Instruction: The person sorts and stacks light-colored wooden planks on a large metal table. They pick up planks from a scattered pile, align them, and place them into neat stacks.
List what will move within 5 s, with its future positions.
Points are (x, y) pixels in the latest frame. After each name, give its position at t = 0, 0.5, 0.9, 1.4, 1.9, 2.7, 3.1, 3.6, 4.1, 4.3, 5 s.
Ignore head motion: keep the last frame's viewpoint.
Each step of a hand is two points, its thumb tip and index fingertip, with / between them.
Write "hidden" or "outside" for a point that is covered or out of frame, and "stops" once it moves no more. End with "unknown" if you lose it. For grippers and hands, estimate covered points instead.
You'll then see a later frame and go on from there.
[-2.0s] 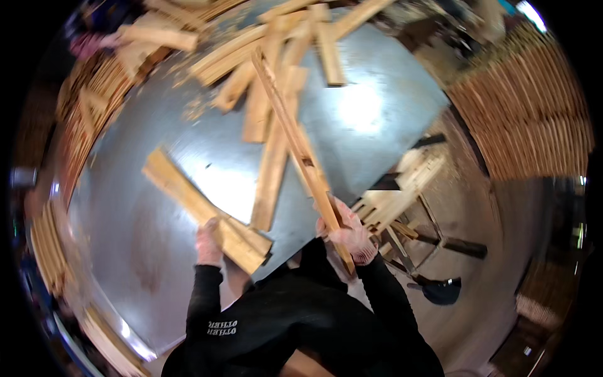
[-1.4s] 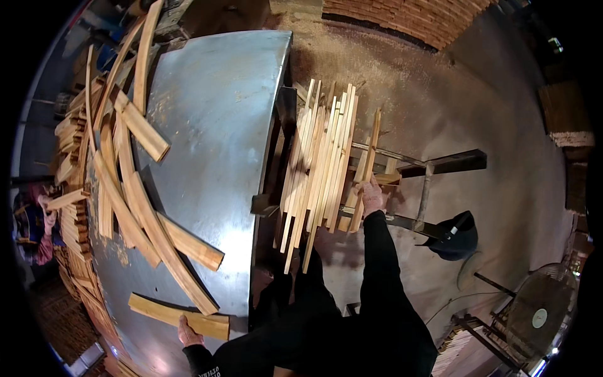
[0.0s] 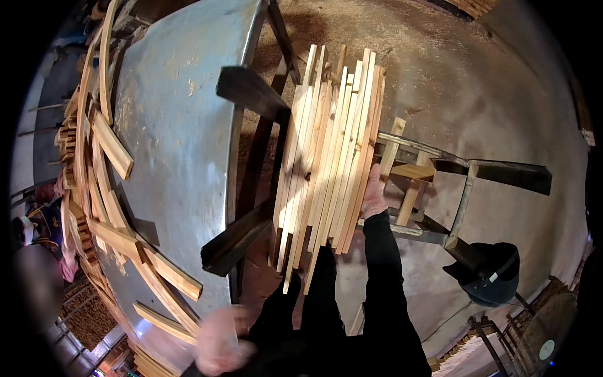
wooden plank with dark knot: (364, 160) (367, 147) (370, 150) (366, 157) (363, 155) (368, 151) hidden hidden hidden hidden hidden
pair of wooden planks: (165, 322) (165, 322) (165, 322) (165, 322) (165, 322) (165, 322) (165, 322) (172, 316) (174, 338) (176, 332) (176, 327)
light wooden plank: (155, 278) (155, 278) (155, 278) (155, 278) (155, 278) (155, 278) (155, 278) (148, 272) (165, 322) (171, 331) (172, 325)
light wooden plank: hidden hidden hidden hidden hidden hidden (108, 242) (108, 242) (108, 242) (108, 242) (122, 209)
light wooden plank: hidden hidden hidden hidden hidden hidden hidden hidden (95, 263) (95, 263) (110, 197)
left hand: (250, 334)/(242, 307) (372, 224)/(365, 188) (366, 230)/(365, 202) (349, 200)/(335, 176) (369, 87)/(354, 64) (361, 210)/(348, 181) (305, 331)/(308, 315) (202, 322)/(182, 324) (186, 348)/(185, 332) (189, 338)/(189, 326) (187, 331)/(189, 327)
right hand: (374, 166)/(354, 164) (366, 165)/(356, 158) (362, 171)/(360, 161) (350, 184)/(359, 164) (346, 184)/(358, 162) (355, 181)/(362, 167) (374, 201)/(412, 171) (166, 269)/(143, 240) (162, 319)/(162, 300) (156, 297)/(148, 276) (141, 223)/(133, 187)

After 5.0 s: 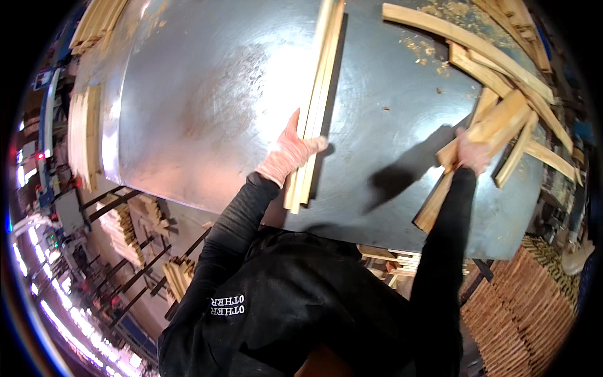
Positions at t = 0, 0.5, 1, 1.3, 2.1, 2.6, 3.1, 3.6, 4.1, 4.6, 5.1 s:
pair of wooden planks: (310, 104) (295, 109) (284, 103) (268, 91) (232, 94) (234, 98) (220, 97) (205, 97) (190, 115) stops
light wooden plank: (321, 104) (306, 112) (294, 106) (276, 100) (239, 100) (240, 106) (227, 103) (212, 103) (206, 119) stops
light wooden plank: (482, 127) (362, 117) (298, 118) (281, 106) (244, 105) (244, 111) (231, 106) (217, 106) hidden hidden hidden
light wooden plank: (499, 134) (400, 132) (387, 116) (286, 110) (251, 110) (251, 116) (239, 109) (222, 109) hidden hidden hidden
long wooden plank: (450, 179) (450, 179) (450, 179) (450, 179) (422, 221) (439, 294) (255, 100) (235, 95) (223, 111) stops
light wooden plank: hidden hidden hidden hidden (485, 93) (485, 93) (485, 93) (421, 109) (405, 206) (412, 210) (425, 230)
light wooden plank: hidden hidden hidden hidden (389, 16) (389, 16) (389, 16) (389, 16) (370, 80) (429, 99) (369, 85)
light wooden plank: hidden hidden hidden hidden hidden hidden (376, 123) (376, 123) (376, 123) (424, 104) (376, 98)
left hand: (324, 142)/(300, 116) (296, 139)/(290, 127) (296, 140)/(266, 109) (276, 141)/(241, 108) (237, 149)/(205, 119) (240, 144)/(209, 114) (238, 139)/(200, 111) (219, 151)/(188, 122) (332, 62)/(356, 36) (422, 115)/(400, 87) (390, 66)/(393, 76)
right hand: (459, 131)/(487, 149) (375, 197)/(384, 177) (386, 169)/(412, 151) (316, 139)/(325, 133) (394, 273)/(395, 264) (378, 353)/(389, 332) (252, 178)/(255, 169) (379, 122)/(419, 120) (380, 263)/(420, 238) (399, 272)/(423, 249) (416, 312)/(449, 289)

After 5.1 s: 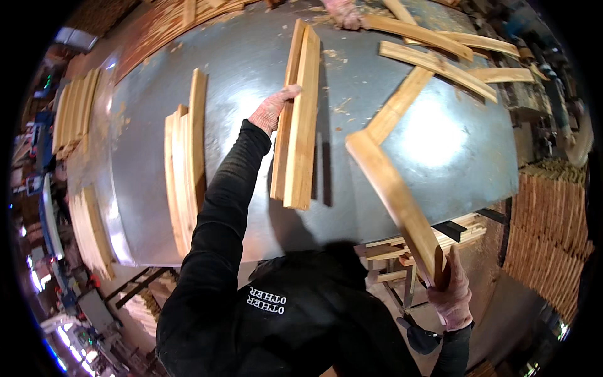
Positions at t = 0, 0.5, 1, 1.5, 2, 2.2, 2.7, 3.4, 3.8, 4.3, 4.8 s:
light wooden plank: (398, 205) (294, 154) (301, 153) (288, 153) (287, 153) (283, 152) (285, 148) (260, 156) (134, 187) (140, 186) (140, 186)
light wooden plank: (286, 111) (271, 154) (267, 165) (271, 162) (201, 186) hidden hidden hidden hidden hidden hidden
light wooden plank: (304, 118) (288, 154) (301, 159) (285, 156) (278, 159) (266, 159) (267, 158) (254, 162) (131, 188) (140, 197) (140, 197)
light wooden plank: (400, 104) (400, 104) (400, 104) (400, 104) (400, 104) (400, 104) (400, 104) (400, 104) (397, 109) (308, 161) (279, 160)
pair of light wooden planks: (440, 68) (440, 68) (440, 68) (440, 68) (440, 68) (440, 68) (440, 68) (440, 68) (440, 68) (440, 68) (351, 79)
left hand: (297, 87)/(308, 93) (286, 149)/(279, 149) (259, 149)/(271, 152) (271, 156)/(271, 162) (262, 190)/(249, 172) (274, 191)/(277, 175) (275, 182)/(283, 179) (274, 197)/(268, 188) (148, 222)/(148, 216) (217, 201)/(217, 183) (253, 231)/(256, 215)
right hand: (431, 285)/(452, 247) (288, 201)/(298, 173) (317, 188)/(305, 181) (284, 200)/(302, 169) (281, 192)/(287, 177) (290, 182)/(282, 181) (304, 164)/(285, 178) (314, 166)/(328, 145) (362, 132)/(394, 126) (280, 194)/(311, 169) (378, 91)/(381, 65)

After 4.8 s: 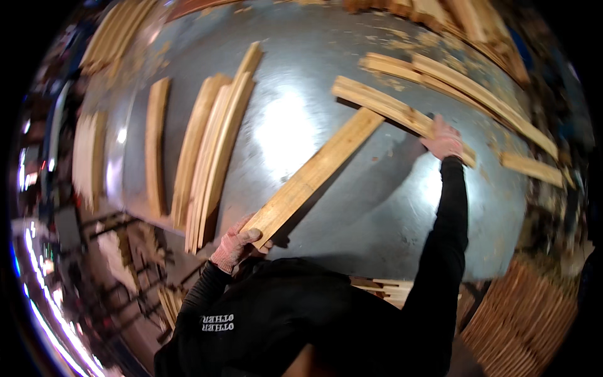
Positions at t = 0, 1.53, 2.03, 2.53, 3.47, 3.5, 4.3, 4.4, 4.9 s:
pair of wooden planks: (189, 151) (189, 151) (197, 130) hidden hidden hidden hidden hidden hidden
light wooden plank: (313, 176) (135, 168) (129, 162) stops
pair of light wooden planks: (403, 115) (224, 161) (229, 148) hidden hidden hidden hidden hidden hidden
light wooden plank: (532, 169) (532, 169) (532, 169) (532, 169) (506, 170) (505, 172) (482, 186) stops
bunch of wooden planks: hidden hidden (481, 112) (481, 112) (484, 129) (485, 134) (464, 186) stops
bunch of wooden planks: hidden hidden hidden hidden (494, 90) (494, 90) (478, 78) (474, 74) (497, 92)
left hand: (259, 232)/(266, 215) (144, 224)/(141, 226) (192, 150)/(182, 146) (240, 135)/(220, 119) (447, 122)/(458, 106) (446, 130)/(456, 112) (450, 72)/(459, 56) (448, 71)/(448, 53) (470, 96)/(477, 69)
right hand: (424, 140)/(438, 117) (219, 200)/(244, 179) (219, 224)/(232, 191) (446, 151)/(456, 149) (468, 173)/(473, 170) (464, 176)/(470, 168) (441, 222)/(429, 197) stops

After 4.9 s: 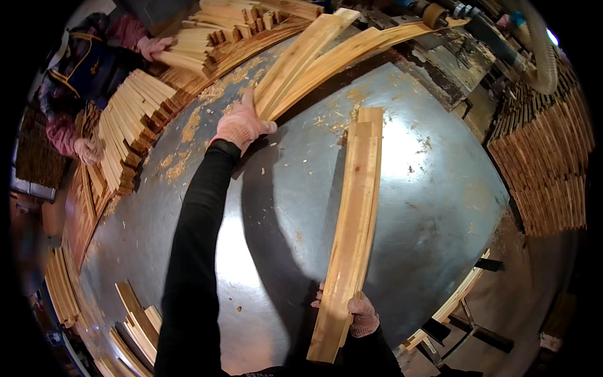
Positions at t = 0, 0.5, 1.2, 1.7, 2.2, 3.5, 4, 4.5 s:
light wooden plank: (130, 352) (130, 352) (130, 352) (130, 352) (130, 352) (130, 352) (130, 352) outside
light wooden plank: (362, 231) (323, 251) (221, 339) (193, 355) (196, 354) hidden hidden hidden
bunch of wooden planks: (350, 240) (312, 252) (239, 325) (207, 338) (212, 337) (190, 356) (223, 341) (205, 344)
bunch of wooden planks: (287, 77) (203, 260) (215, 347) (209, 341) (206, 331) (189, 348) (212, 348) hidden
left hand: (269, 126)/(247, 89) (223, 315)/(216, 295) (238, 371)/(239, 362) (218, 365)/(223, 358) (221, 360)/(219, 349) outside outside/(207, 375) outside
right hand: (351, 304)/(327, 279) (317, 300)/(305, 286) (258, 350)/(252, 334) (218, 366)/(222, 333) (228, 368)/(241, 345) (261, 372)/(252, 340) (237, 364)/(239, 334) (215, 365)/(221, 344)

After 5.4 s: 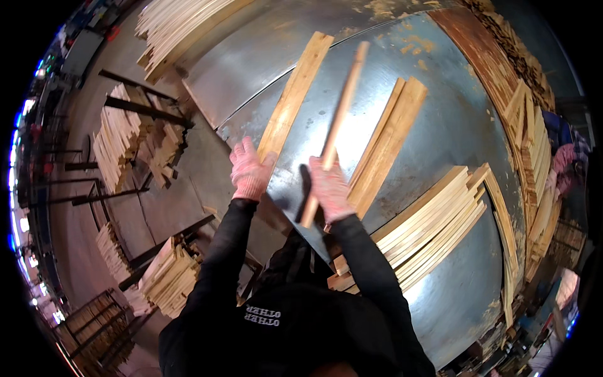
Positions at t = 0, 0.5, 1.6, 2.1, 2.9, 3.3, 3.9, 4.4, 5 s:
light wooden plank: (386, 146) (392, 141) outside outside outside outside outside hidden hidden
light wooden plank: (376, 143) (380, 139) (351, 17) outside hidden hidden hidden hidden hidden
light wooden plank: (290, 104) (299, 128) (231, 60) (234, 60) (94, 73) (109, 158) hidden hidden hidden
large bundle of wooden planks: (419, 231) (419, 231) (419, 231) (419, 231) (419, 231) (419, 231) (419, 231) (403, 217) (389, 185)
left hand: (270, 156)/(244, 138) (303, 169)/(285, 147) (197, 107)/(198, 93) (205, 97)/(203, 86) (116, 107)/(99, 109) (122, 169)/(121, 172) (136, 113)/(141, 105) (381, 197)/(390, 168) (399, 171)/(401, 130)
right hand: (304, 165)/(326, 156) (331, 191)/(371, 175) (328, 44)/(328, 42) outside (316, 32)/(333, 28) (240, 75)/(253, 73) (269, 144)/(292, 135) (427, 248)/(433, 253) (415, 195)/(430, 189)

